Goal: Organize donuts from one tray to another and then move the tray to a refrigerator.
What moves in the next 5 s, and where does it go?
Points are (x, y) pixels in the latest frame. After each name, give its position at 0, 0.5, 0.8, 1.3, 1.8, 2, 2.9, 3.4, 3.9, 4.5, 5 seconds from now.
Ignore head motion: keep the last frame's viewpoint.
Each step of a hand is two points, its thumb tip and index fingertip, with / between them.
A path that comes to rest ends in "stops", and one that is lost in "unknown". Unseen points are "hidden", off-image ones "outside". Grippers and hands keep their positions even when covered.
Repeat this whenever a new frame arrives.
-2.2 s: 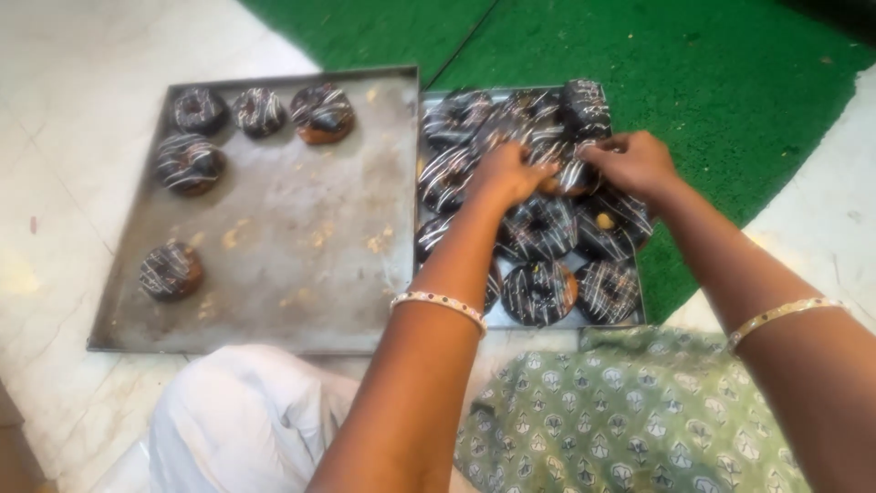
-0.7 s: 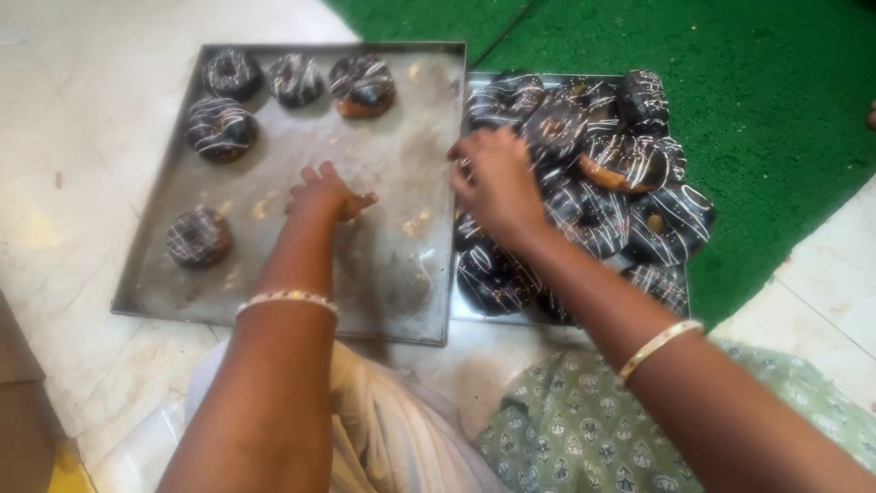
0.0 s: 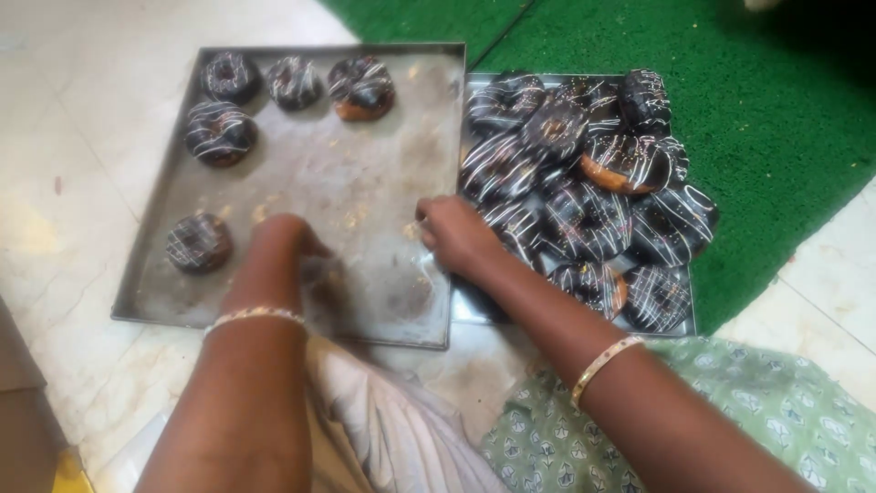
large chocolate donut with white stripes: (219, 133) (219, 133) (219, 133) (219, 133) (219, 133) (219, 133) (223, 124) (242, 120) (340, 94) (559, 127) (529, 174)
left hand: (335, 234)/(275, 193) (325, 248)/(273, 201) (360, 235)/(321, 189) (369, 231)/(330, 175) (378, 215)/(340, 149) (370, 179)/(327, 130) (270, 148)/(193, 135) (247, 116)/(218, 133) (316, 96)/(325, 103) (571, 120)/(524, 108) (511, 146)/(482, 142)
right hand: (427, 235)/(422, 221) (425, 236)/(428, 226) (421, 245)/(426, 230) (428, 245)/(428, 231) (430, 241)/(432, 231) (427, 230)/(423, 209) (359, 168)/(381, 116) (355, 157)/(378, 115) (385, 102)/(411, 75) (596, 109)/(605, 99) (549, 180)/(550, 139)

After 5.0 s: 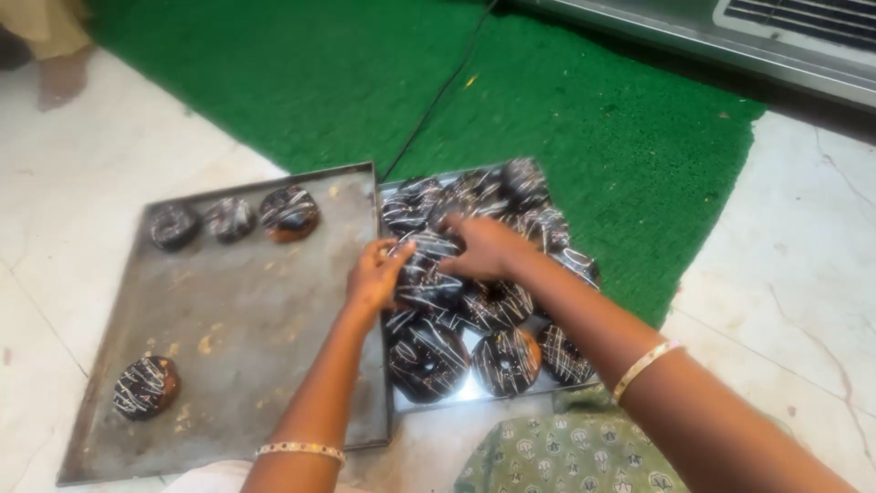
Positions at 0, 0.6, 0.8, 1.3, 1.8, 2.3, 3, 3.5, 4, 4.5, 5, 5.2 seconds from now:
large chocolate donut with exposed golden side: (534, 233) (499, 222) (502, 230) (504, 227) (504, 239) (532, 215) (487, 189) (476, 174) (485, 171) (495, 167) stops
large chocolate donut with white stripes: (428, 267) (434, 284) (434, 284) (434, 284) (434, 284) (444, 282) (398, 198) (421, 195) (421, 197) (413, 191) stops
left hand: (413, 245)/(395, 243) (385, 265)/(380, 270) (335, 289)/(345, 270) (336, 267)/(335, 269) (426, 253)/(405, 215) (454, 326)/(441, 245) (414, 235)/(378, 152) (427, 232)/(412, 154) (431, 237)/(407, 151) (310, 220)/(266, 220) (275, 214)/(277, 226) (279, 219)/(279, 230)
right hand: (446, 269)/(445, 233) (464, 250)/(466, 213) (492, 276)/(500, 210) (489, 260)/(522, 195) (516, 286)/(500, 190) (528, 269)/(540, 165) (488, 228)/(489, 142) (481, 212)/(470, 131) (497, 206)/(474, 132) (396, 185)/(383, 139) (327, 208)/(342, 197) (323, 208)/(338, 204)

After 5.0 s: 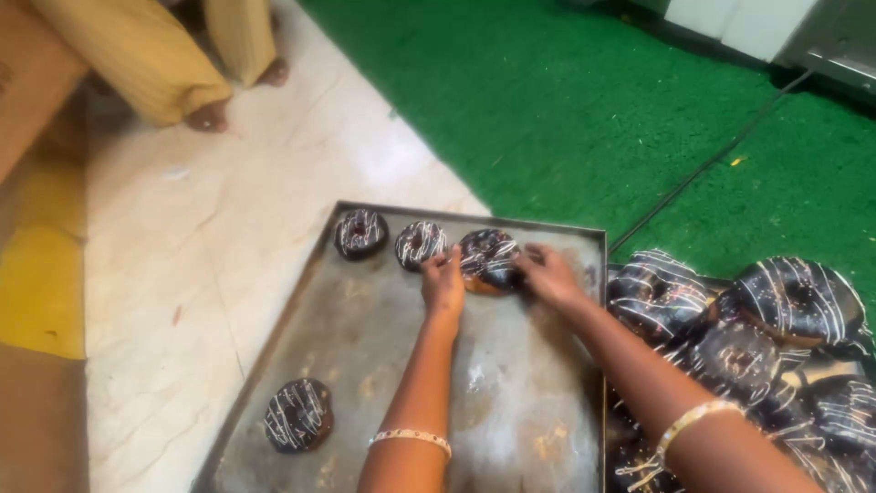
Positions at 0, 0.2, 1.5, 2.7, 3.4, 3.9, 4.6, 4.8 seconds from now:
chocolate donut with smudged icing and golden edge: (490, 260) (490, 261) (719, 429) hidden hidden hidden (711, 421) (711, 421)
small chocolate donut with thick white drizzle: (420, 245) (420, 245) (420, 245) (420, 245) (432, 226) (430, 236) (589, 294) (724, 324)
left hand: (456, 247)/(447, 257) (458, 254)/(448, 262) (635, 362)/(618, 399) (405, 255)/(395, 278) (371, 222)/(362, 233) (399, 219)/(375, 236) (540, 274)/(542, 293) (660, 299)/(654, 321)
right hand: (516, 259)/(527, 248) (513, 258)/(522, 254) (779, 432)/(759, 395) (507, 257)/(509, 256) (447, 221)/(472, 216) (446, 233)/(467, 229) (612, 291)/(629, 262) (760, 300)/(764, 286)

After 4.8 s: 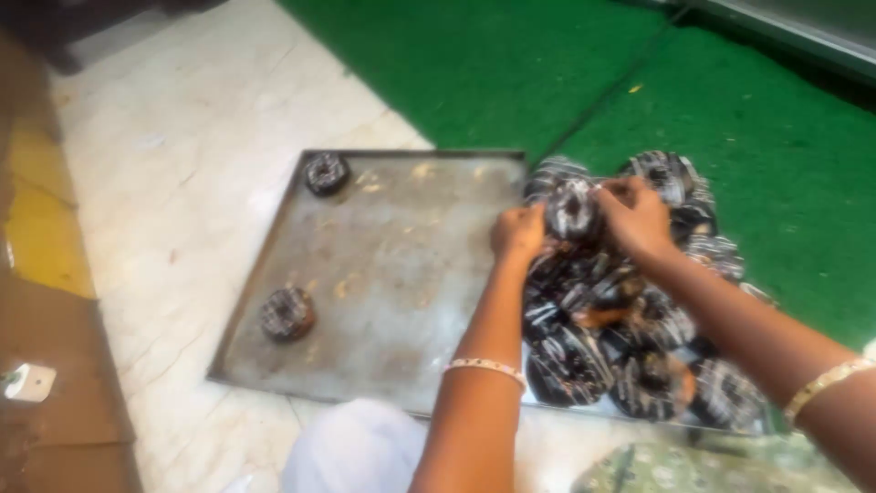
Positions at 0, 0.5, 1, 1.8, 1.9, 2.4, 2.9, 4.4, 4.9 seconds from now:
small chocolate donut with thick white drizzle: (571, 208) (696, 264) (677, 263) hidden hidden hidden hidden hidden hidden
small chocolate donut with thin stripes and sprinkles: (287, 314) (287, 314) (287, 314) (287, 314) (298, 308) (313, 315) (367, 278) (635, 256) (631, 242)
left hand: (542, 203)/(543, 224) (675, 255)/(641, 263) (621, 231)/(598, 234) (322, 316)/(273, 273) (322, 328)/(272, 286) (292, 283)/(297, 302) (346, 251)/(349, 265) (618, 229)/(588, 242) (558, 220)/(546, 224)
right hand: (596, 189)/(606, 181) (692, 252)/(705, 239) (698, 240)/(713, 243) (430, 234)/(438, 209) (397, 253)/(404, 234) (324, 325)/(337, 280) (360, 295)/(383, 259) (645, 247)/(647, 234) (645, 218)/(642, 217)

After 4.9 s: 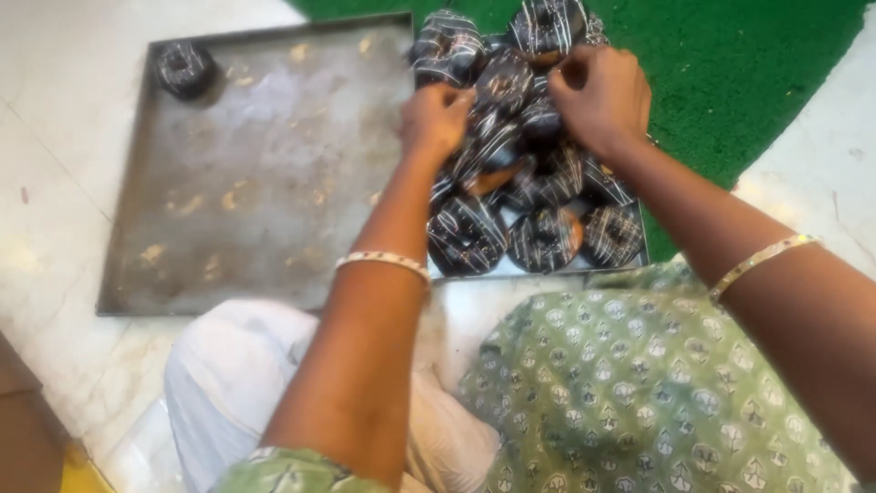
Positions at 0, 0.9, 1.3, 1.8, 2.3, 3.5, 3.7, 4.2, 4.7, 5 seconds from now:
small dark chocolate donut with thin drizzle: (185, 70) (185, 70) (185, 70) (203, 70) (226, 76) (573, 58) (570, 61) (562, 56) (565, 66) (565, 66)
left hand: (473, 93)/(461, 101) (228, 109)/(181, 113) (167, 72)/(161, 102) (177, 66)/(180, 88) (230, 86)/(230, 94) (538, 71)/(523, 81) (534, 74)/(513, 78) (534, 79)/(509, 61) (465, 77)/(453, 86) (427, 136)/(419, 149)
right hand: (565, 76)/(562, 76) (307, 106)/(313, 79) (248, 88)/(280, 78) (233, 92)/(270, 60) (246, 74)/(303, 68) (598, 36)/(618, 21) (596, 44)/(601, 52) (578, 61)/(588, 49) (713, 99)/(701, 99) (672, 179)/(665, 173)

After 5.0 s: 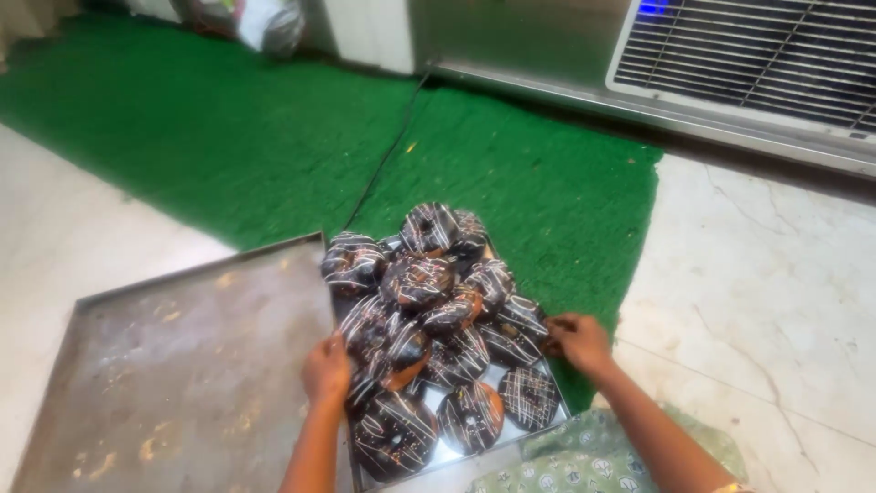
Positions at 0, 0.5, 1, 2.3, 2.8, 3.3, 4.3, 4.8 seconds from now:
small shiny steel tray: (438, 351) (439, 352) (441, 355) (467, 325) (469, 330) (481, 322) (473, 274) (473, 274)
left hand: (338, 334)/(335, 343) (338, 350)/(328, 338) (339, 355)/(325, 343) (349, 400)/(353, 388) (364, 419)/(358, 397) (371, 380)/(355, 349) (220, 38)/(210, 16) outside
right hand: (551, 327)/(546, 321) (545, 311)/(534, 305) (527, 305)/(523, 298) (552, 283)/(551, 281) unknown

